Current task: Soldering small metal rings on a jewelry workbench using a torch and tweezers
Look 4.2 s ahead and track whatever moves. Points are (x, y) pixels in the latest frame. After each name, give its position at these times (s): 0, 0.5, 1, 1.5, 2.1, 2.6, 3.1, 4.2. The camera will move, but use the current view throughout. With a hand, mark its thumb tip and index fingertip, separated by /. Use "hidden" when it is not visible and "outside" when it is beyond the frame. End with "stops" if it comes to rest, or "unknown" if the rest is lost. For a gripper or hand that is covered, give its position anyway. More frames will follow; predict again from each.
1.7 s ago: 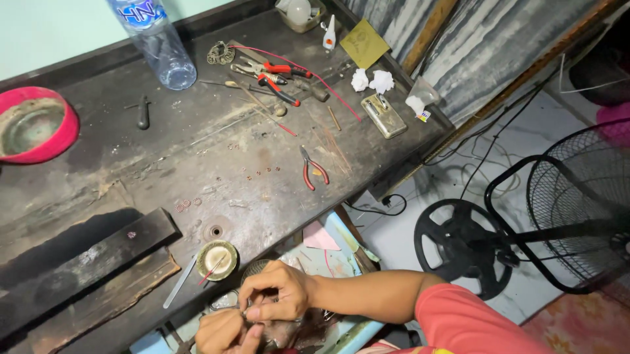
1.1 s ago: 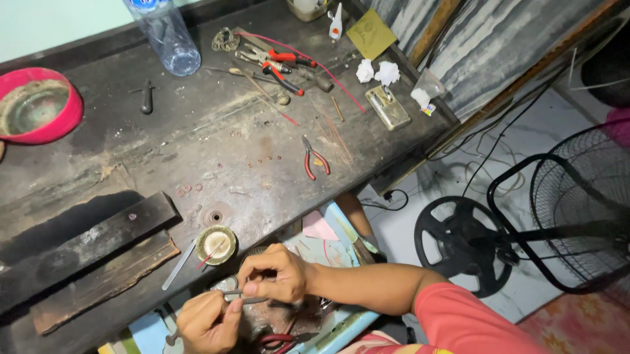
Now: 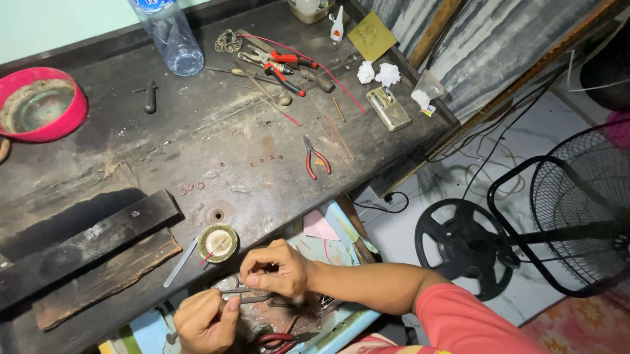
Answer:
steel tweezers: (181, 262) (181, 262) (184, 255) (176, 257) (130, 244) (132, 242) (161, 217) (207, 188)
small dark metal ring: (134, 214) (134, 214) (134, 214) (134, 214) (134, 214) (132, 215) (165, 196) (210, 172)
left hand: (234, 296)/(215, 322) (105, 296)/(124, 324) (172, 270)/(164, 271) (157, 275)/(158, 277) (121, 263)/(123, 263) (122, 262)/(124, 262) (151, 235)/(156, 239) (201, 197)/(199, 205)
right hand: (246, 280)/(245, 281) (262, 248)/(252, 254) (267, 236)/(259, 243) (263, 235)/(255, 244) (262, 232)/(254, 242) (260, 231)/(252, 241) (259, 220)/(252, 230) (254, 222)/(247, 230)

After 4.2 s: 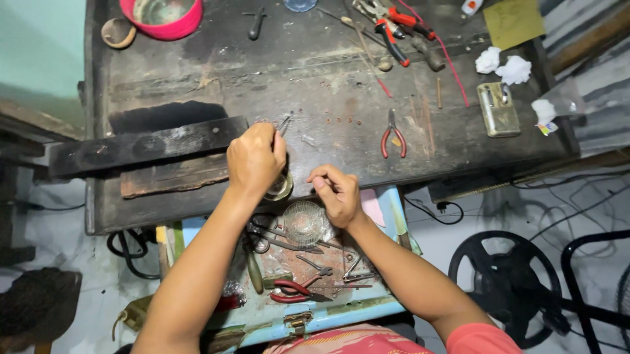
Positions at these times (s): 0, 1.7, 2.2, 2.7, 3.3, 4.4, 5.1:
steel tweezers: (282, 128) (220, 189) (219, 190) (218, 191) (222, 189) stops
left hand: (276, 135)/(271, 141) (204, 196)/(206, 189) unknown

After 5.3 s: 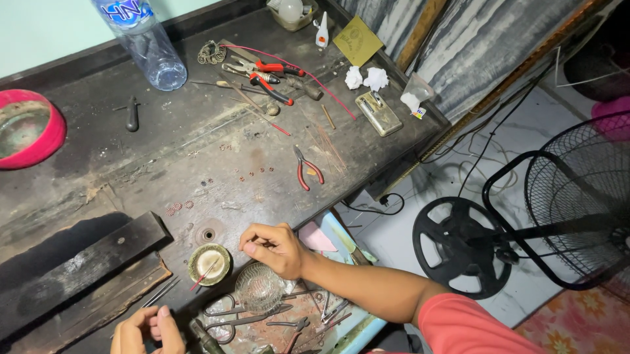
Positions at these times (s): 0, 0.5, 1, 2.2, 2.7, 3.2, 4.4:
steel tweezers: (156, 296) (158, 295) (153, 296) (134, 311) stops
small copper filigree bead: (241, 178) (241, 178) hidden (237, 182) (231, 245) (227, 246) (224, 255)
left hand: (164, 310)/(156, 308) (163, 309)/(158, 307) (154, 306)/(159, 307) (191, 297)/(183, 290) (185, 293)/(186, 290) stops
right hand: (246, 245)/(242, 251) (247, 246)/(244, 251) (243, 246)/(242, 241) (243, 189)/(230, 173) (236, 250)/(229, 235) (233, 243)/(232, 237) (226, 258)/(227, 251)

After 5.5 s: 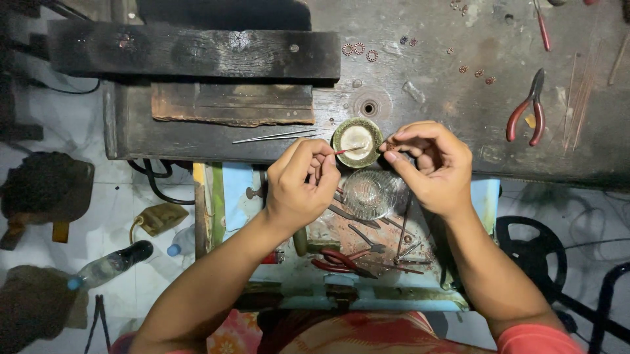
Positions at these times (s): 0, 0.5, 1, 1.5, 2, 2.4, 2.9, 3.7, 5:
thin red-handled flux applicator: (343, 151) (344, 152) (354, 157) (355, 157) (355, 156) (357, 158) (357, 159) (344, 152) (357, 157)
left hand: (327, 155)/(330, 157) (329, 154)/(333, 156) (336, 162)/(340, 161) (339, 160)/(344, 158) (340, 159)/(344, 157) (340, 161)/(346, 159) (340, 161)/(346, 160) (330, 154)/(332, 156) (340, 159)/(347, 157)
right hand: (386, 151)/(398, 139) (386, 152)/(397, 139) (386, 155)/(396, 139) (387, 157)/(398, 140) (386, 158)/(397, 140) (388, 157)/(398, 140) (386, 157)/(395, 142) (382, 152)/(389, 147) (383, 153)/(390, 150)

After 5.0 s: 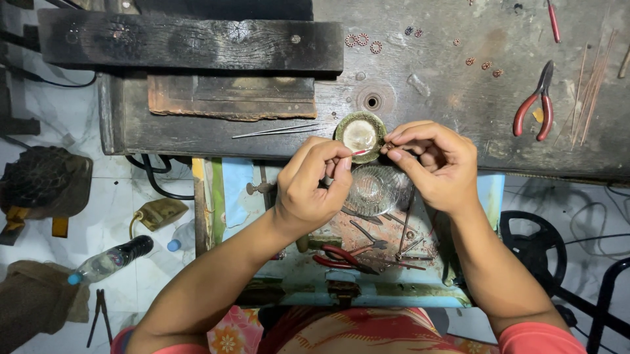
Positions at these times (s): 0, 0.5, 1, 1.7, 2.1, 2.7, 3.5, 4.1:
thin red-handled flux applicator: (360, 152) (361, 153) (363, 157) (348, 146) (349, 146) (360, 154) (362, 155) (365, 156)
left hand: (343, 154)/(349, 153) (343, 156)/(350, 154) (346, 160)/(355, 159) (332, 148)/(333, 150) (334, 150)/(336, 150) (342, 157)/(347, 155) (342, 156)/(348, 156) (346, 160)/(355, 161)

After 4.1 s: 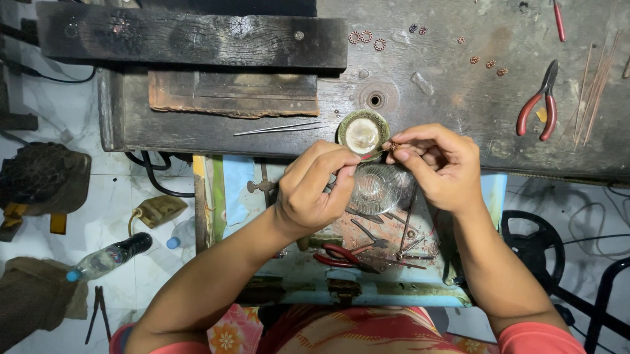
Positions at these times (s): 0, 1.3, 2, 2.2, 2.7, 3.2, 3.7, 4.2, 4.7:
thin red-handled flux applicator: (369, 154) (352, 145) (362, 154) stops
left hand: (350, 158)/(358, 159) (337, 149)/(341, 151) (344, 155)/(350, 155) (346, 154)/(350, 154) (346, 155)/(353, 156) stops

